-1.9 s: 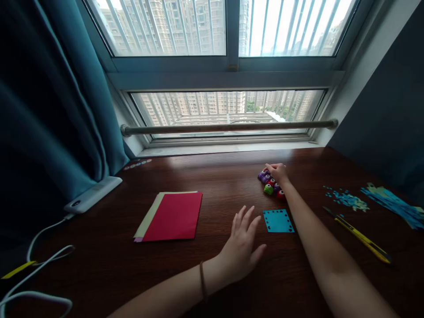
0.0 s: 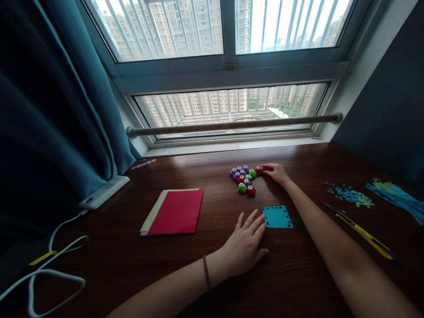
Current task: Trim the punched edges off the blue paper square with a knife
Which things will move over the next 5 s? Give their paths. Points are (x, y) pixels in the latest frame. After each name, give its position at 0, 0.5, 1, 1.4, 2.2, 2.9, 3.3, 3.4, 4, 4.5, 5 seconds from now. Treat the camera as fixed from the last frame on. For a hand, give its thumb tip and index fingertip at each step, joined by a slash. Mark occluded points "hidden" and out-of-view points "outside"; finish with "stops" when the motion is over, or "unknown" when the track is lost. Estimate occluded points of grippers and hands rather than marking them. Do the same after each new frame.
blue paper square: (277, 216) (277, 216) (273, 235) (267, 232) (264, 232) (264, 231) (265, 231) (265, 230) (266, 233) (266, 235) (265, 240)
yellow utility knife: (362, 232) (362, 232) (353, 224) (341, 224) (267, 217) (265, 217) (268, 217) (269, 216) (286, 216) (283, 218) (270, 226)
left hand: (266, 254)/(271, 225) (276, 260)/(274, 231) (264, 268)/(269, 238) (264, 265)/(268, 229) (266, 273)/(264, 239) stops
right hand: (263, 171)/(261, 166) (289, 208)/(285, 200) (350, 226)/(348, 216) (339, 228)/(334, 220) (276, 219)/(277, 223) (277, 221)/(276, 225) (279, 220)/(279, 224) (282, 220)/(282, 223) (296, 219)/(299, 223) (288, 225)/(294, 230) (275, 232)/(280, 236)

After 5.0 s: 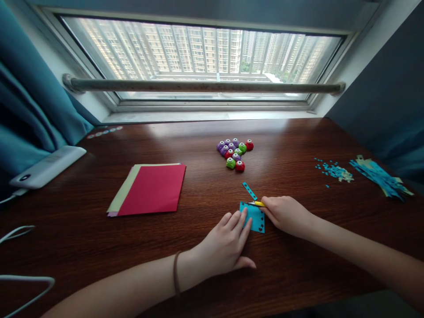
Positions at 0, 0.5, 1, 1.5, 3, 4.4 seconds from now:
blue paper square: (252, 217) (252, 218) (253, 218) (253, 218) (250, 222) (249, 226)
yellow utility knife: (259, 204) (257, 205) (256, 205) (266, 207) (265, 188) (255, 214)
left hand: (258, 271)/(253, 222) (258, 269)/(252, 221) (258, 270)/(252, 221) (257, 267)/(253, 221) (259, 277)/(249, 226) (261, 284)/(252, 230)
right hand: (262, 208)/(267, 211) (260, 208)/(264, 211) (263, 208)/(263, 211) (274, 210)/(275, 214) (259, 194)/(269, 197) (260, 216)/(265, 220)

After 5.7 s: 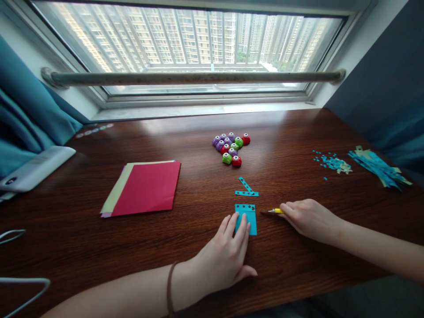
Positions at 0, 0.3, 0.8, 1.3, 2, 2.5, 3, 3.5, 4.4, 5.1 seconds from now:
blue paper square: (246, 222) (246, 222) (245, 233) (248, 238) (249, 226) (248, 219) (240, 215) (234, 210) (233, 206) (229, 207)
yellow utility knife: (277, 211) (267, 199) (258, 191) (260, 189) (328, 185) (341, 192) (342, 192) (341, 192) (353, 202) (353, 202)
punched blue paper strip: (246, 185) (246, 185) (246, 185) (246, 185) (246, 185) (246, 185) (246, 185) (246, 185) (239, 189) (242, 192)
left hand: (259, 274)/(250, 227) (260, 277)/(250, 227) (261, 296)/(248, 238) (263, 299)/(251, 244) (263, 289)/(260, 237) (257, 272)/(257, 237) (257, 271)/(254, 233) (254, 269)/(249, 227) (254, 268)/(248, 224) (254, 264)/(244, 223)
right hand: (282, 215)/(287, 218) (262, 206)/(270, 206) (253, 203)/(260, 199) (255, 194)/(258, 195) (324, 189)/(325, 180) (337, 197)/(339, 188) (342, 197)/(342, 190) (341, 197)/(340, 186) (244, 192)/(246, 192) (247, 196)/(247, 191)

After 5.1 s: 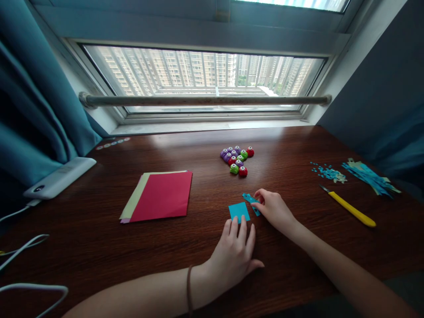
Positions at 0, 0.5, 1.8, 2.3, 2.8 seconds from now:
blue paper square: (239, 212) (239, 213) (239, 211) (242, 207) (249, 201)
punched blue paper strip: (250, 199) (249, 199) (260, 210) hidden hidden
punched blue paper strip: (252, 204) (251, 201) (260, 213) hidden hidden
punched blue paper strip: (255, 209) (251, 203) (263, 216) hidden hidden
left hand: (265, 265)/(254, 227) (265, 267)/(254, 228) (265, 263)/(254, 227) (265, 258)/(256, 222) (263, 247)/(262, 214)
right hand: (254, 202)/(254, 198) (261, 202)/(258, 203) (267, 216)/(266, 214) unknown

